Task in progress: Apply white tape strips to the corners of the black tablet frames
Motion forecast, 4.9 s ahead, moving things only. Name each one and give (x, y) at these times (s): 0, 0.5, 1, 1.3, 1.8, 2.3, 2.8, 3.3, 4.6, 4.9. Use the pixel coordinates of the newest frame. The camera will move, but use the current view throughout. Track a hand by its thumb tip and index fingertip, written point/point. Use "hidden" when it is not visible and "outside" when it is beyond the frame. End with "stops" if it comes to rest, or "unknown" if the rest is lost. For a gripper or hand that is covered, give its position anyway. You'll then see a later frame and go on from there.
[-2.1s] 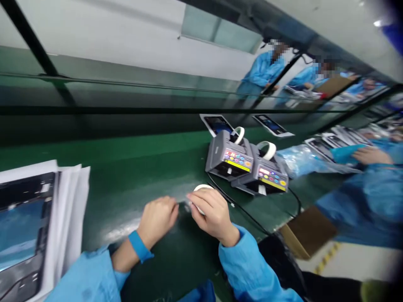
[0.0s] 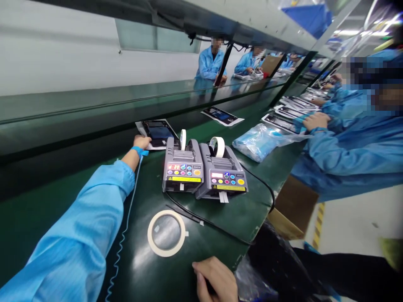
black tablet frame on white sheet: (159, 133) (108, 179) outside outside outside stops
white tape strip: (224, 197) (224, 197) (224, 197) (224, 197) (213, 243) (99, 263) (98, 261) (98, 262) hidden (96, 260)
white tape strip: (182, 187) (182, 187) (182, 187) (182, 187) (182, 187) hidden hidden hidden (180, 207) (151, 260)
left hand: (153, 135)/(149, 135) (74, 201)/(80, 204) outside outside outside outside/(97, 273) outside/(97, 273) outside/(96, 275) (94, 296)/(94, 264) (136, 279)/(130, 269)
right hand: (201, 270)/(193, 270) (203, 286)/(195, 285) (217, 259)/(217, 247) (233, 217)/(232, 204) (205, 262)/(206, 255) (99, 264)/(99, 258) (99, 264)/(97, 258) (98, 265)/(98, 263) (180, 217)/(178, 215) (155, 259)/(150, 256)

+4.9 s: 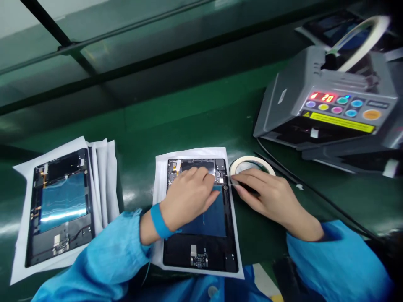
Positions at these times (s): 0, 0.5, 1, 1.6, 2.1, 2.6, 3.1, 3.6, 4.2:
white tape strip: (232, 184) (233, 184) (230, 186) (228, 187) (226, 195) (229, 191) (222, 198) (224, 195) (223, 174)
left hand: (216, 191)/(210, 182) (222, 178)/(219, 179) (224, 181)/(221, 184) (224, 182)/(219, 185) (218, 179)/(217, 182) stops
right hand: (238, 185)/(232, 180) (237, 184)/(232, 176) (233, 183)/(225, 174) (231, 185)/(223, 174) (229, 192)/(223, 179) (231, 189)/(224, 179) (227, 196)/(223, 180) (226, 193)/(222, 178) (229, 177)/(225, 169)

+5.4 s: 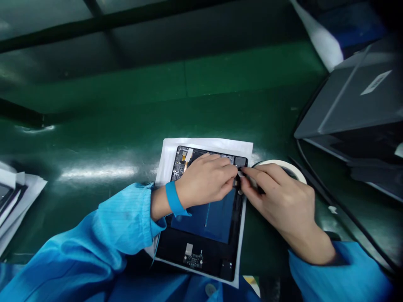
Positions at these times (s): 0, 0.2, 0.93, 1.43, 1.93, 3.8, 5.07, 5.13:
black tablet frame on white sheet: (203, 210) (203, 210) (203, 210) (203, 210) (201, 209) (92, 159) stops
black tablet frame on white sheet: (349, 18) (349, 18) (349, 18) (349, 18) (349, 18) (349, 18) (253, 15) (251, 15)
white tape strip: (240, 173) (240, 175) hidden hidden (109, 123) stops
left hand: (233, 177)/(228, 180) (233, 178)/(228, 180) (233, 178)/(228, 180) (232, 179)/(228, 180) (179, 176)/(178, 172) unknown
right hand: (244, 176)/(244, 170) (243, 177)/(244, 174) (241, 179)/(242, 180) (243, 187)/(240, 183) (240, 197)/(239, 182) (169, 166)/(171, 158) (190, 192)/(191, 186) (192, 193)/(190, 188)

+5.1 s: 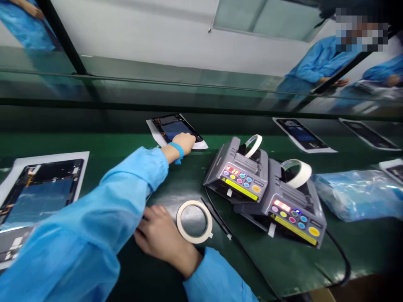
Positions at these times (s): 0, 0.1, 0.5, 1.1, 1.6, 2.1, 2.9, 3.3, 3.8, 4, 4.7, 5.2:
black tablet frame on white sheet: (175, 133) (174, 132) (137, 216) (132, 224) (138, 240) stops
white tape strip: (229, 192) (229, 192) (229, 192) (229, 192) (230, 199) (183, 220) (166, 212) stops
right hand: (133, 233)/(135, 228) (133, 232)/(134, 229) (168, 209)/(164, 200) (173, 213)/(172, 202) (227, 203)/(230, 196) (182, 222)/(183, 216) (167, 213)/(164, 205) stops

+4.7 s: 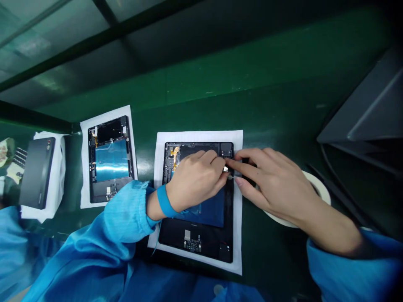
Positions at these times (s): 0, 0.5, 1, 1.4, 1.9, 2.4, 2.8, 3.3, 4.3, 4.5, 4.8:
white tape strip: (232, 177) (234, 178) (231, 179) (229, 182) (228, 186) (226, 186) (224, 185) (224, 185) (222, 160) stops
left hand: (225, 169)/(218, 169) (223, 170)/(218, 173) (221, 165)/(215, 166) (221, 166)/(218, 166) (218, 171)/(214, 171) (213, 177)/(216, 171) stops
right hand: (236, 176)/(227, 162) (236, 176)/(227, 163) (235, 177)/(225, 162) (233, 179)/(226, 163) (232, 182)/(228, 166) (232, 182)/(227, 165) (231, 183)/(228, 168) (232, 183)/(227, 170) (229, 165)/(227, 156) stops

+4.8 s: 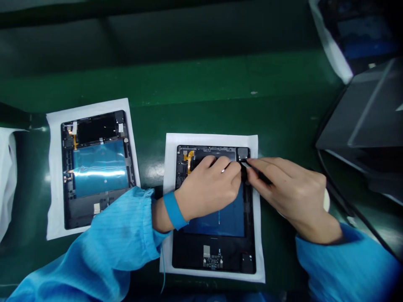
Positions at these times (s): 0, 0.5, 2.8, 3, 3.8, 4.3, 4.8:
white tape strip: (245, 164) (245, 164) (239, 152) (239, 152) hidden hidden hidden
white tape strip: hidden hidden outside outside (208, 151) (209, 152) (210, 153)
right hand: (250, 170)/(248, 163) (250, 169)/(248, 162) (276, 213)/(271, 204) (223, 199)/(223, 191) (190, 154)/(186, 149) (190, 155)/(187, 151) (190, 159)/(186, 154)

